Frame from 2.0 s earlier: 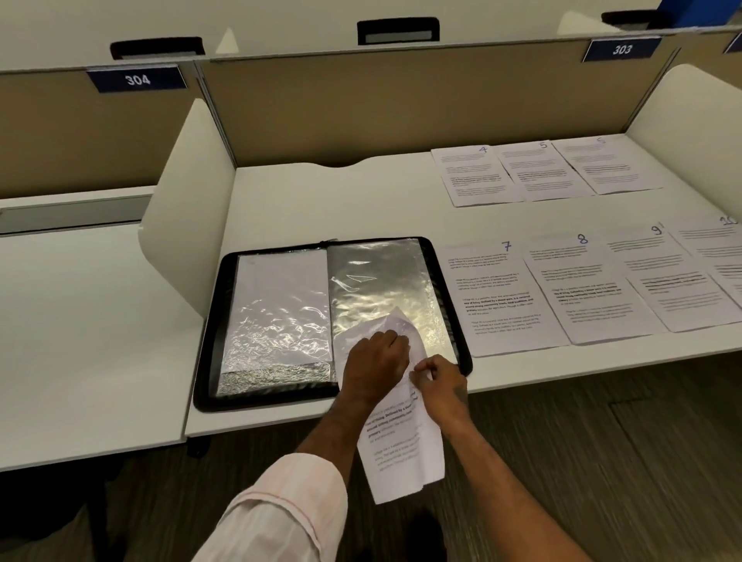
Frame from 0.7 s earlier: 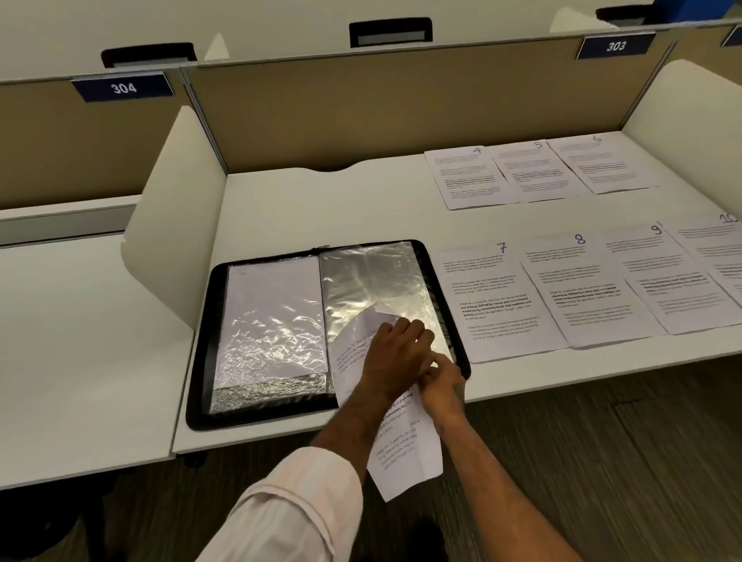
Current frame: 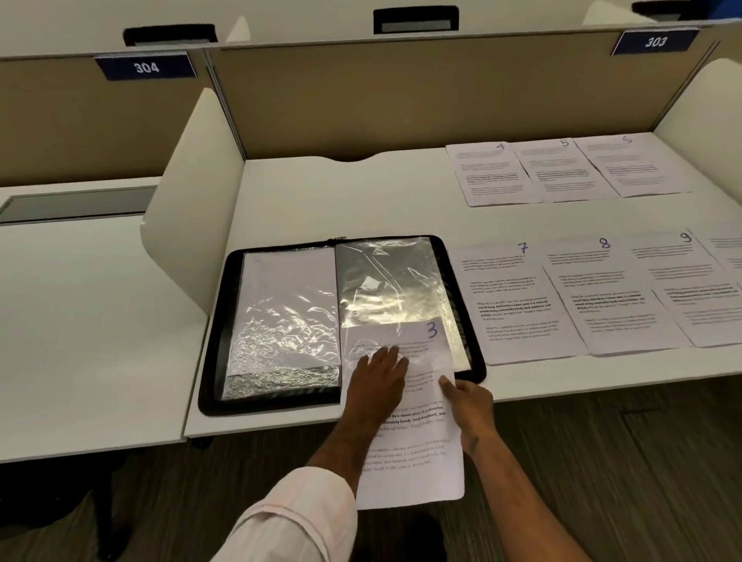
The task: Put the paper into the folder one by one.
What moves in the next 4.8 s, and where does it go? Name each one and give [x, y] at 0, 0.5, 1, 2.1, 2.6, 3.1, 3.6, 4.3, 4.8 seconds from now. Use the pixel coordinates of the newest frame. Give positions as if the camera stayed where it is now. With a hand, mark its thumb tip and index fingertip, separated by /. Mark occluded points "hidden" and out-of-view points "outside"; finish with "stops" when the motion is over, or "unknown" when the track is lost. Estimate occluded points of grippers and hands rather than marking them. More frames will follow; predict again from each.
printed sheet numbered 3: [403, 411] [404, 398] [407, 388] [392, 338] [390, 329] [387, 313] [386, 296] [369, 268] [295, 304]
clear plastic folder sleeve: [397, 299] [397, 299] [397, 299] [397, 299] [397, 299] [397, 299] [393, 301] [370, 277] [290, 315]
left hand: [394, 391]/[400, 370] [366, 388]/[368, 358] [356, 393]/[355, 365] [371, 379]/[368, 349] [374, 372]/[370, 346] [375, 372]/[370, 351] [386, 368]/[379, 342] [382, 343]/[368, 319] [230, 365]/[234, 344]
right hand: [442, 380]/[442, 385] [433, 377]/[437, 381] [439, 429]/[436, 412] [436, 372]/[438, 368] [435, 380]/[437, 373] [435, 352]/[444, 336] [431, 348]/[445, 338] [377, 321]/[390, 266] [316, 393]/[327, 346]

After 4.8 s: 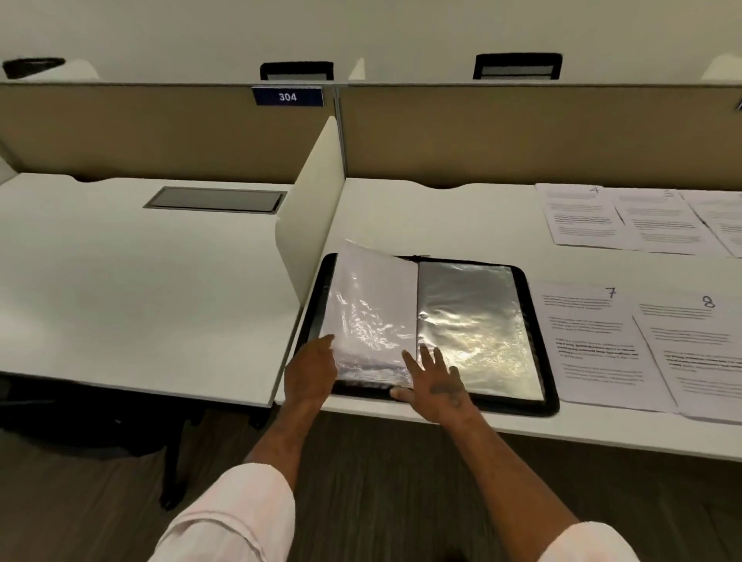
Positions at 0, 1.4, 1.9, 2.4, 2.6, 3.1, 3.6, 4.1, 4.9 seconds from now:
printed sheet numbered 4: [584, 216] [584, 216] [584, 216] [584, 216] [584, 216] [577, 221] [573, 223] [578, 232] [574, 250]
clear plastic folder sleeve: [371, 317] [352, 317] stops
left hand: [326, 348]/[330, 331] [593, 266]/[577, 223] [596, 228]/[581, 195] [618, 204]/[584, 192] [602, 212]/[576, 199] [578, 232]/[561, 220] [570, 221]/[535, 222] [570, 229]/[553, 215] [555, 232]/[555, 236]
right hand: [393, 389]/[407, 349] [669, 271]/[658, 246] [659, 233]/[652, 223] [642, 209]/[632, 207] [628, 208]/[619, 211] [594, 224]/[592, 237] [598, 222]/[615, 221] [596, 234]/[613, 233] [607, 243]/[611, 249]

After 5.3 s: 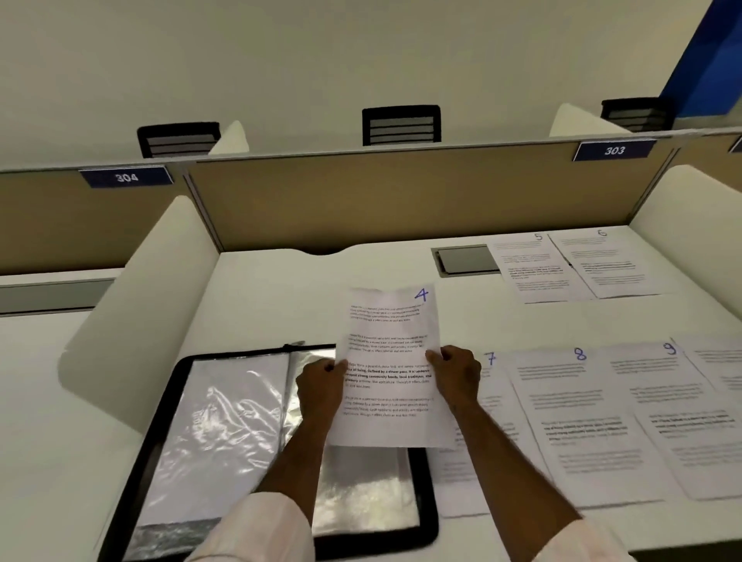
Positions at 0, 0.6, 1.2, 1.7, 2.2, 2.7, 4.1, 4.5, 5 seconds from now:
printed sheet numbered 4: [390, 367] [374, 426] [361, 475] [315, 491] [351, 488] [379, 481] [394, 475] [317, 558] outside
clear plastic folder sleeve: [354, 463] [354, 463] [354, 463] [354, 463] [354, 463] [298, 471] [306, 472] [311, 480] [310, 484]
left hand: [345, 361]/[346, 371] [359, 422]/[349, 430] [330, 479]/[331, 467] [289, 470]/[312, 472] [315, 555]/[310, 508] [307, 517]/[303, 518] [309, 523]/[315, 520] [304, 508]/[306, 513] [294, 509]/[306, 507]
right hand: [430, 352]/[431, 364] [371, 396]/[379, 432] [358, 462]/[365, 478] [300, 482]/[310, 505] [346, 481]/[358, 466] [375, 473]/[386, 461] [392, 489]/[403, 464] [309, 561]/[310, 521] outside

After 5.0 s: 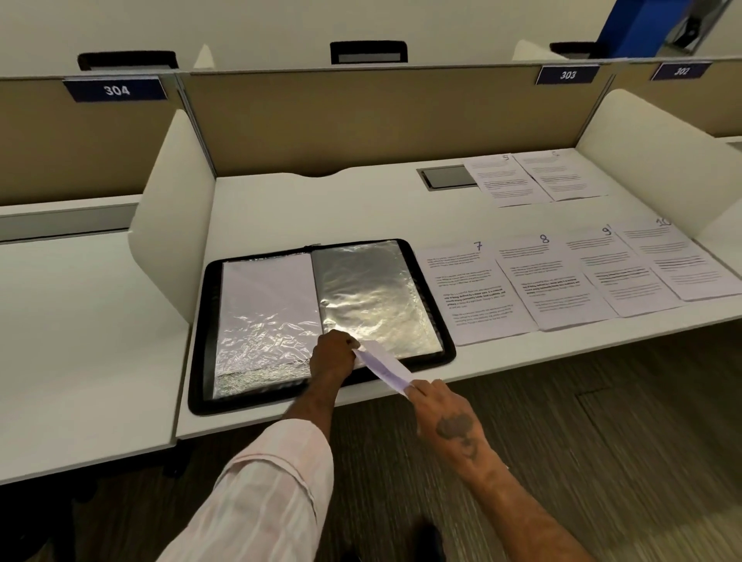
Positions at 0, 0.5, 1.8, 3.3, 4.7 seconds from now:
printed sheet numbered 4: [400, 380] [432, 393] [384, 383] [366, 328] [360, 301]
left hand: [349, 346]/[356, 346] [352, 342]/[353, 345] [363, 351]/[359, 352] [362, 360]/[360, 353] [377, 350]/[371, 344]
right hand: [414, 424]/[409, 405] [410, 422]/[412, 409] [411, 359]/[428, 354] [404, 328]/[417, 328] [405, 325]/[414, 310]

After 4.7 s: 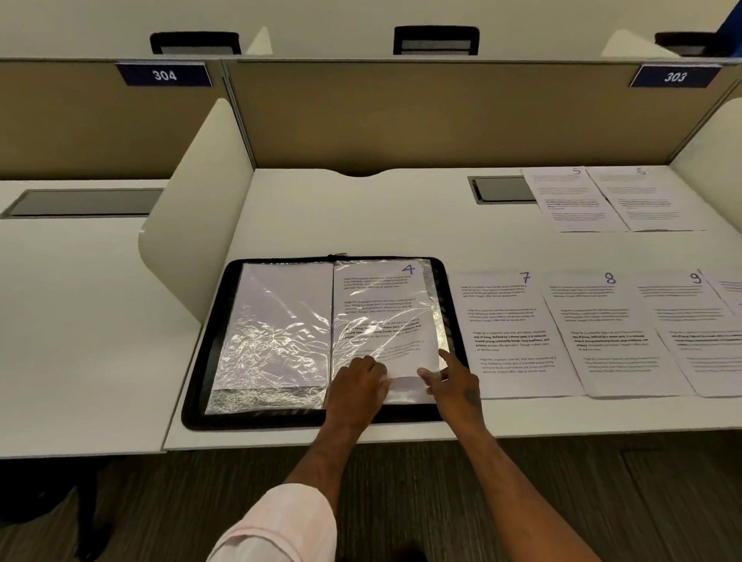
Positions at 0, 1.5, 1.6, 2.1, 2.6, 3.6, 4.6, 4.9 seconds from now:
printed sheet numbered 4: [384, 316] [292, 319] [293, 319] [287, 309] stops
clear plastic folder sleeve: [386, 328] [291, 328] [291, 330] [273, 330] stops
left hand: [385, 389]/[380, 382] [225, 398]/[233, 350] [243, 395]/[242, 362] [262, 400]/[247, 357] [396, 326]/[370, 281] [608, 218]/[579, 186] [574, 199]/[540, 199] [568, 201]/[534, 204]
right hand: [420, 369]/[434, 350] [280, 410]/[311, 359] [280, 416]/[308, 371] [285, 411]/[312, 364] [433, 331]/[448, 294] [652, 230]/[655, 209] [599, 202]/[608, 200] [589, 201]/[605, 199]

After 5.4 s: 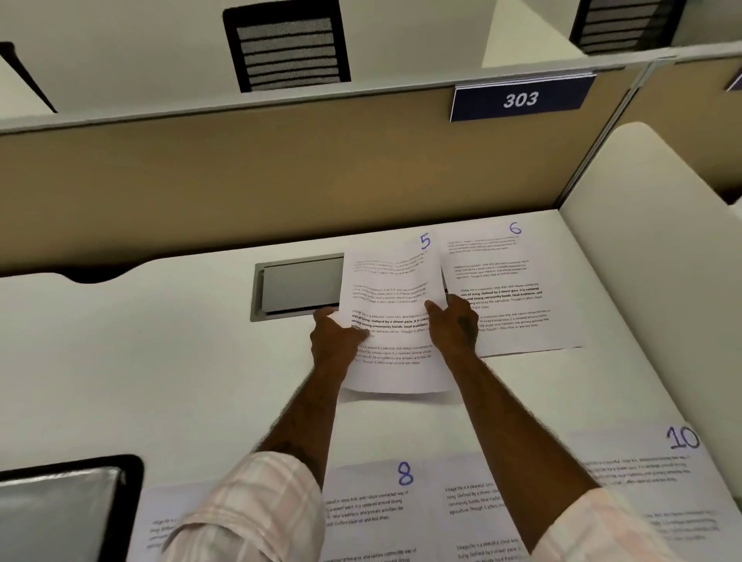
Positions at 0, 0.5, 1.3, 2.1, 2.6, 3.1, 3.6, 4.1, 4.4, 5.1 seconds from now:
printed sheet numbered 5: [394, 313] [334, 396] outside outside outside outside outside outside outside outside
left hand: [368, 333]/[339, 316] [277, 407]/[258, 436] outside outside outside outside outside outside outside outside
right hand: [431, 300]/[446, 297] [385, 387]/[392, 412] outside outside outside outside outside outside outside outside

